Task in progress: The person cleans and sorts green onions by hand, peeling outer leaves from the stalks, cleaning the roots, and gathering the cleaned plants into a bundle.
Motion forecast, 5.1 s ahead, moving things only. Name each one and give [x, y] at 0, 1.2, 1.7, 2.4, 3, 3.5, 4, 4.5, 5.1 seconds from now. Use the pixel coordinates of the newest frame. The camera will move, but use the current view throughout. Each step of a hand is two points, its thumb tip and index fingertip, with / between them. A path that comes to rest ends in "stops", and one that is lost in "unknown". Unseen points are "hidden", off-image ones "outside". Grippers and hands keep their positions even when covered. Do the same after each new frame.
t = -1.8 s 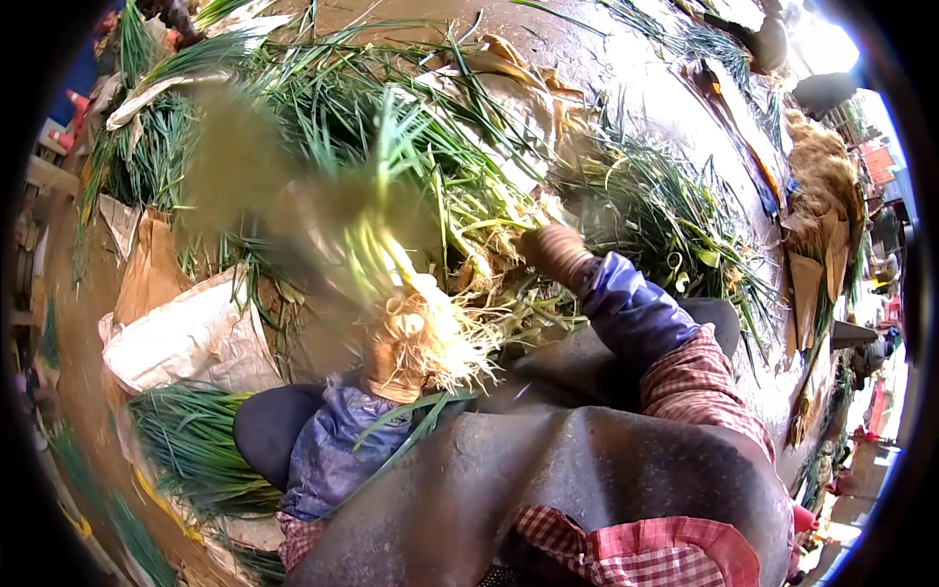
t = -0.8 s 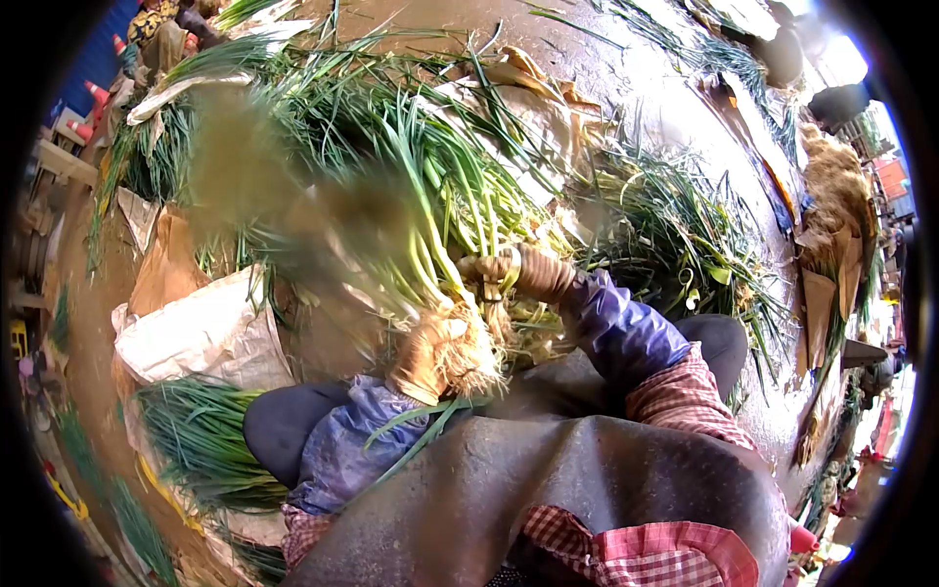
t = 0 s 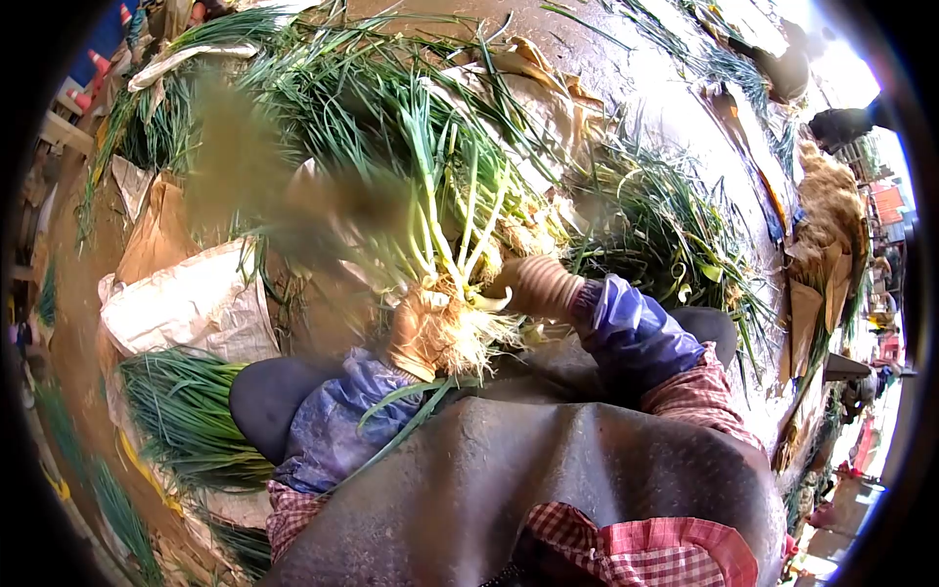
bunch of green onions: [433, 242] [386, 237] [390, 237] [430, 239] [427, 229] [425, 237] stops
left hand: [436, 299]/[450, 275] [404, 289]/[428, 261] [414, 296]/[426, 269] [452, 311]/[466, 284] [436, 305]/[454, 275] [436, 302]/[448, 276] [442, 305]/[456, 277] [462, 310]/[467, 292] [462, 307]/[468, 289]
right hand: [496, 296]/[496, 289] [538, 266]/[536, 259] [503, 207]/[500, 202] [467, 283]/[450, 276] [484, 182]/[456, 183] [476, 266]/[489, 268] [505, 247]/[503, 241] [480, 248]/[484, 255] [475, 269]/[481, 276]

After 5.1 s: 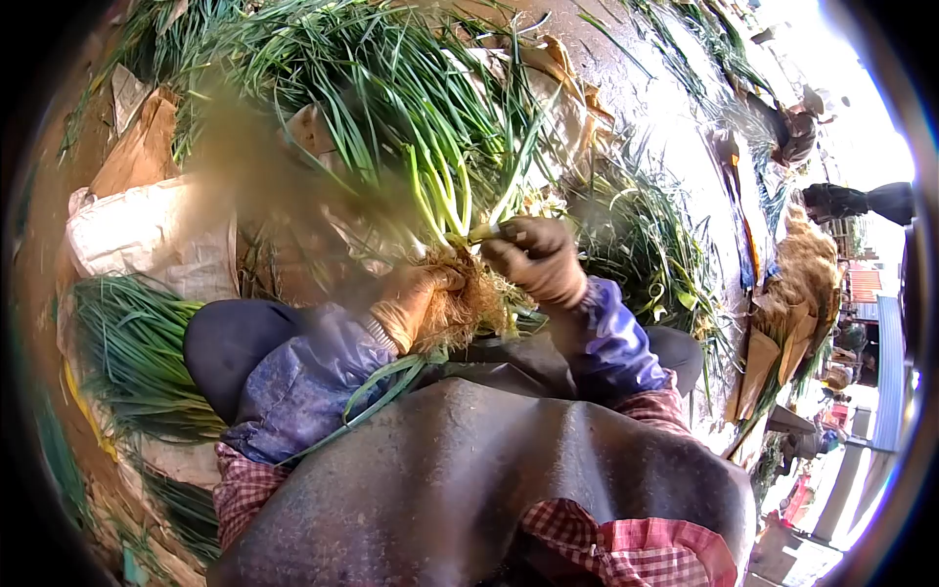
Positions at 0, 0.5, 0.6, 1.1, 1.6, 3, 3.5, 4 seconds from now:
bunch of green onions: [437, 198] [456, 201] [461, 194] [458, 204] [441, 175] [475, 197] [655, 180] [811, 306]
left hand: [457, 279]/[464, 261] [453, 269]/[468, 247] [455, 269]/[469, 248] [453, 292]/[472, 261] [467, 255]/[484, 250] [554, 300]/[572, 277] [549, 394]/[572, 360] [519, 372]/[534, 333]
right hand: [489, 240]/[492, 248] [529, 252]/[517, 210] [519, 228]/[509, 203] [592, 174]/[582, 169] [613, 203]/[610, 200] [550, 304]/[548, 264] [781, 246]/[766, 225] [882, 308]/[881, 300]

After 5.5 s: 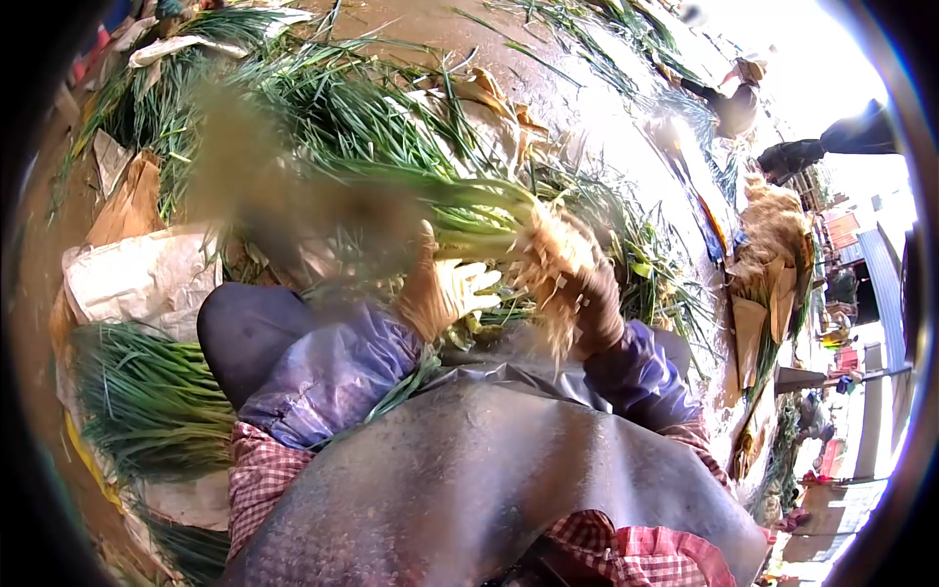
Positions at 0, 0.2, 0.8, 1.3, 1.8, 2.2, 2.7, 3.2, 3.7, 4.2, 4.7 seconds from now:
bunch of green onions: [455, 210] [447, 250] [415, 223] [428, 232] [438, 234] [436, 247] [406, 244] [432, 296] [426, 319] [432, 334] [327, 312]
left hand: [416, 225]/[474, 251] [423, 225]/[480, 228] [430, 240]/[453, 228] [440, 243]/[458, 237] [450, 248]/[468, 243] [447, 267]/[466, 261] [403, 335]/[408, 315] [420, 423]/[415, 392] [368, 498]/[360, 433] [343, 536]/[345, 472] [246, 561]/[280, 469]
right hand: [568, 263]/[557, 217] [505, 347]/[512, 276] [526, 341]/[520, 324] [504, 306]/[498, 302] [521, 301]/[476, 299] [472, 329]/[458, 313] [509, 239]/[510, 206] [477, 291]/[479, 279] [597, 242]/[598, 221] [538, 244]/[529, 220] [638, 249]/[647, 244]

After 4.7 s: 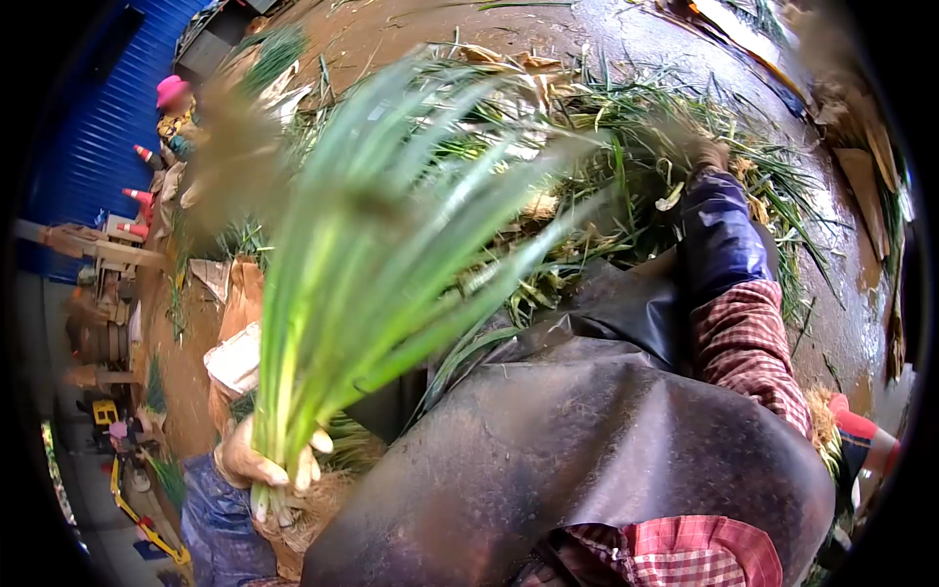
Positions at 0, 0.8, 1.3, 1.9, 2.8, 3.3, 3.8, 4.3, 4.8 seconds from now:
bunch of green onions: [337, 323] [378, 204] [327, 200] [252, 249] [270, 446] [348, 406] [344, 417] hidden hidden
left hand: [281, 481]/[317, 430] [322, 171]/[347, 155] [335, 173]/[348, 166] [221, 240]/[235, 235] [238, 454]/[235, 440] [375, 392]/[379, 386] [366, 416]/[360, 430] [351, 389]/[341, 389] [381, 394]/[375, 391]
right hand: [682, 136]/[690, 126] [493, 191]/[446, 221] [502, 224]/[502, 174] [611, 146]/[600, 141] [525, 211]/[523, 213] [545, 222]/[543, 221] [551, 221]/[549, 219] [561, 233]/[561, 233] [566, 228]/[569, 228]

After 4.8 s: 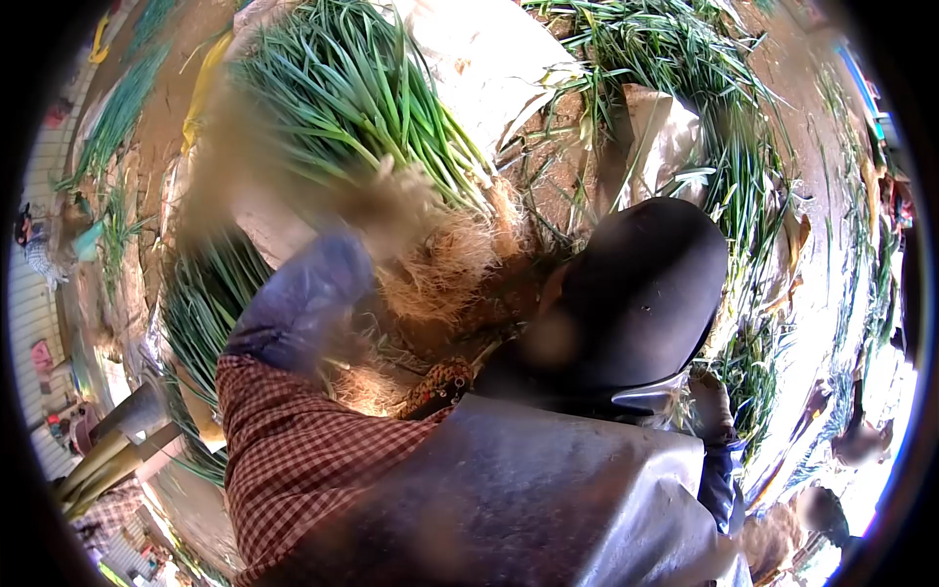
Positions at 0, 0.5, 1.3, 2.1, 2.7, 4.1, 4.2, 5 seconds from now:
long green onion leaf: hidden hidden hidden [408, 80] [649, 153] hidden hidden hidden
left hand: [436, 213]/[427, 190] [438, 240]/[436, 235] [427, 141]/[422, 130] [390, 109]/[386, 106] [524, 164]/[529, 156] [393, 176]/[383, 197] [391, 174]/[384, 197] [434, 241]/[412, 234]
right hand: [693, 384]/[690, 383] [686, 379]/[684, 375] [680, 383]/[679, 382] [680, 388]/[677, 386] [772, 263]/[777, 234] [684, 327]/[682, 317] [684, 330]/[682, 319] [689, 340]/[689, 330]

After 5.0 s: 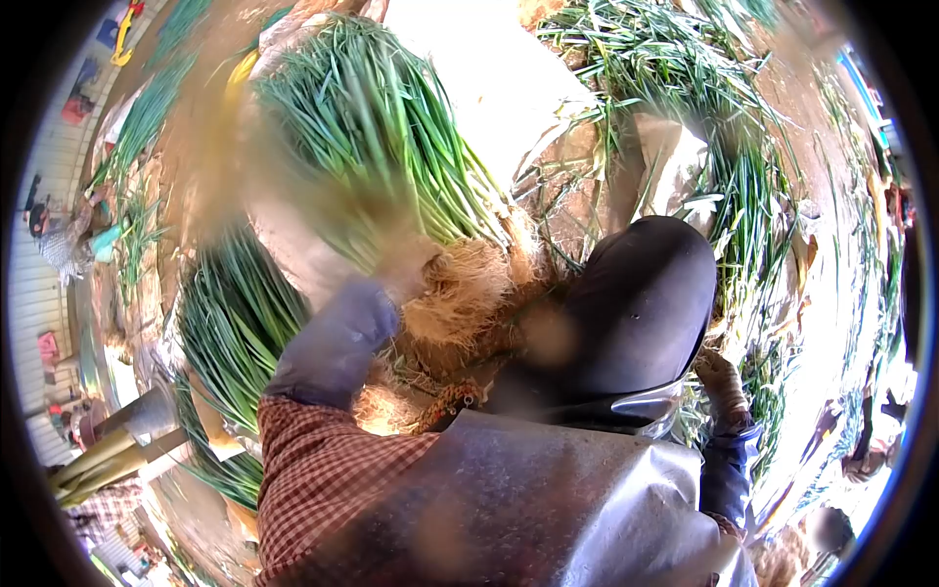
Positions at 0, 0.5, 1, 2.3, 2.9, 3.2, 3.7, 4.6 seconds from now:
few green onion stalks with roots: hidden hidden hidden [362, 173] [406, 210] [393, 210] [381, 208] [414, 190]
left hand: [454, 266]/[433, 259] [442, 232]/[412, 235] [432, 223]/[422, 224] [417, 244]/[397, 221] [497, 290]/[492, 241] [478, 266]/[490, 250] [434, 227]/[455, 218] [438, 265]/[471, 263]
right hand: [697, 362]/[697, 354] [693, 368]/[693, 359] [694, 371]/[691, 364] [709, 367]/[710, 355] [534, 273]/[536, 254] [480, 249]/[498, 240] [479, 283]/[494, 265] [476, 314]/[477, 309]

